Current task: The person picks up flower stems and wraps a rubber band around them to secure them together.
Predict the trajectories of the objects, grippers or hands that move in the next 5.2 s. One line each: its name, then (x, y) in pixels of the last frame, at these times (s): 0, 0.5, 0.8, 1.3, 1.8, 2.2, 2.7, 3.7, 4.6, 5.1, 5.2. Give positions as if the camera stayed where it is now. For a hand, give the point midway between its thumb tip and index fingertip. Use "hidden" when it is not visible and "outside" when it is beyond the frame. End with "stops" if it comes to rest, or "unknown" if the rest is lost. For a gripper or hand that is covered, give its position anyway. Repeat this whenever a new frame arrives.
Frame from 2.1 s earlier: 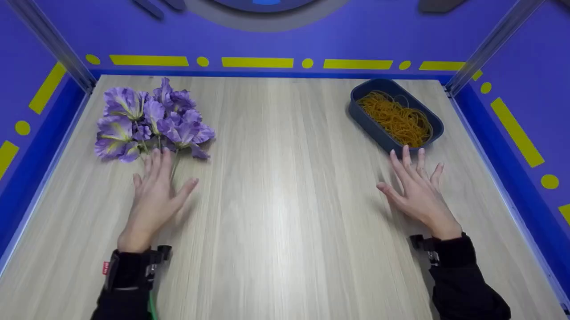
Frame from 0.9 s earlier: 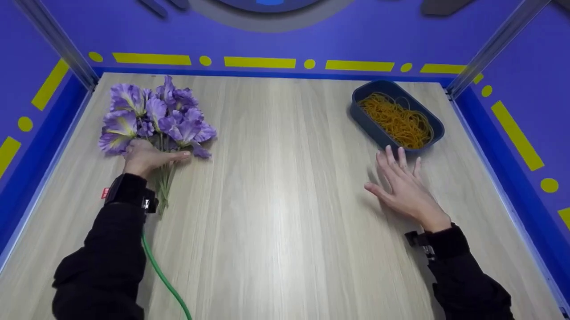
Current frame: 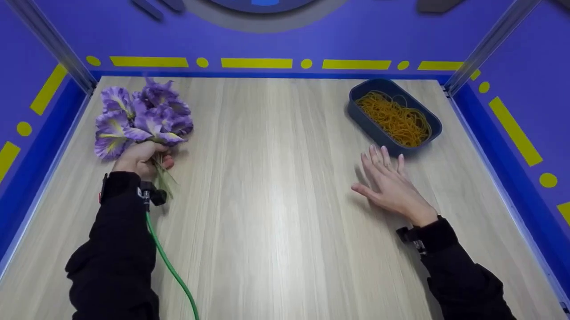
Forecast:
bunch of purple flowers: (145, 127) (130, 129) (121, 129) (117, 131) (178, 117) (204, 126) (211, 139) (203, 145) (195, 147) (190, 147) (190, 146)
right hand: (362, 174) (356, 173) (353, 173) (340, 167) (295, 172) (281, 180) (294, 182) (296, 185) (322, 166) (393, 126) (394, 127)

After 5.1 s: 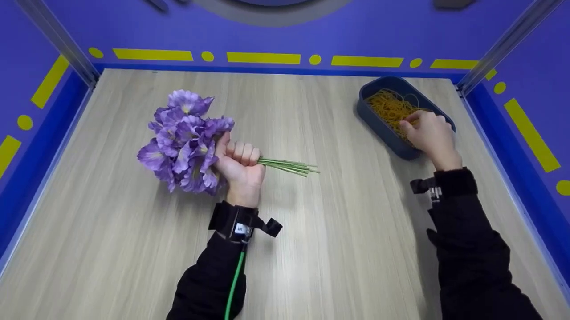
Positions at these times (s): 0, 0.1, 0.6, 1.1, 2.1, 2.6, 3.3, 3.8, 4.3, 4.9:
bunch of purple flowers: (194, 146) (194, 146) (196, 146) (196, 146) (196, 146) (196, 147) (197, 147) (196, 146) (204, 144) (220, 143)
yellow rubber band: hidden hidden hidden hidden hidden hidden (372, 123) (334, 167) (323, 171) (314, 176)
left hand: (232, 149) (233, 149) (235, 149) (235, 150) (235, 150) (235, 150) (235, 150) (235, 149) (241, 150) (257, 153)
right hand: (405, 127) (405, 128) (400, 133) (399, 135) (415, 110) (422, 104) (379, 114) (340, 156) (326, 162) (313, 164)

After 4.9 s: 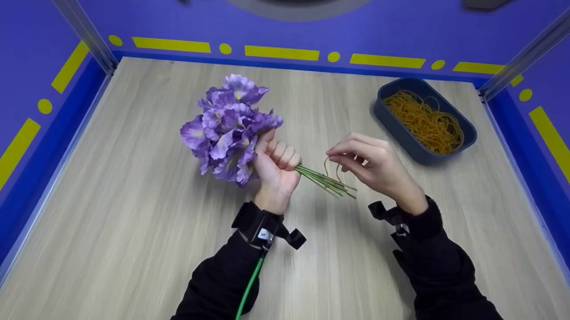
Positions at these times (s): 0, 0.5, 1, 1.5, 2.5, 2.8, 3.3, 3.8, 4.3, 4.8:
bunch of purple flowers: (237, 135) (249, 135) (242, 133) (203, 132) (192, 135) (191, 133) (225, 123) (253, 119) (216, 128) (192, 133)
yellow rubber band: (333, 174) (326, 168) (324, 163) (295, 161) (283, 177) (283, 180) (303, 175) (313, 175) (295, 173) (281, 177)
left hand: (274, 148) (284, 151) (278, 148) (245, 140) (235, 141) (234, 140) (257, 139) (280, 144) (255, 141) (232, 141)
right hand: (333, 161) (331, 153) (328, 150) (315, 167) (285, 209) (290, 216) (323, 176) (327, 153) (294, 182) (284, 214)

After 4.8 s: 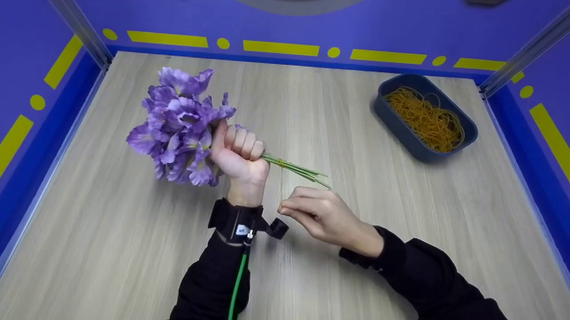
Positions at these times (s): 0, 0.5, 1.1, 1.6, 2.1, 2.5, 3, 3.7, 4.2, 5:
bunch of purple flowers: (190, 131) (197, 122) (232, 118) (213, 126) (189, 133) (189, 126) (200, 111) (194, 113) (190, 114) (198, 113)
yellow rubber band: (281, 175) (295, 172) (308, 176) (294, 172) (280, 169) (285, 171) (294, 174) stops
left hand: (231, 138) (242, 137) (266, 138) (249, 138) (228, 140) (233, 139) (245, 135) unknown
right hand: (285, 213) (315, 191) (323, 161) (295, 184) (285, 202) (293, 200) (316, 185) (330, 190) (334, 190) (327, 190)

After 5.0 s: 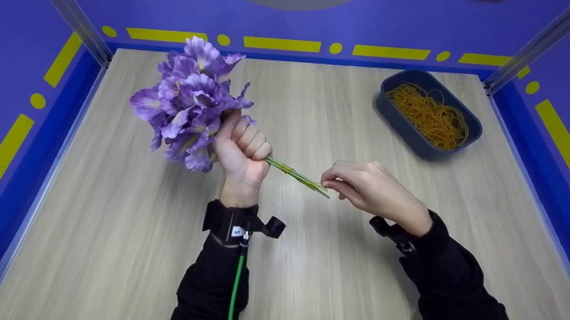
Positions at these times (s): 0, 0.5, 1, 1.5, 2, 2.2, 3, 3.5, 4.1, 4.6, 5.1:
bunch of purple flowers: (199, 112) (217, 114) (231, 118) (224, 119) (224, 121) (225, 123) (230, 123) (258, 104) (317, 83) (327, 107) (328, 115)
yellow rubber band: (294, 173) (299, 178) (310, 179) (304, 176) (306, 175) (308, 175) (301, 175) (313, 167) (335, 156) (328, 170) (327, 175)
left hand: (241, 131) (256, 133) (267, 137) (261, 136) (261, 137) (264, 138) (265, 137) (292, 123) (331, 133) (332, 147) (332, 152)
right hand: (329, 189) (316, 184) (315, 174) (317, 177) (315, 181) (316, 188) (313, 193) (322, 187) (336, 176) (334, 188) (335, 190)

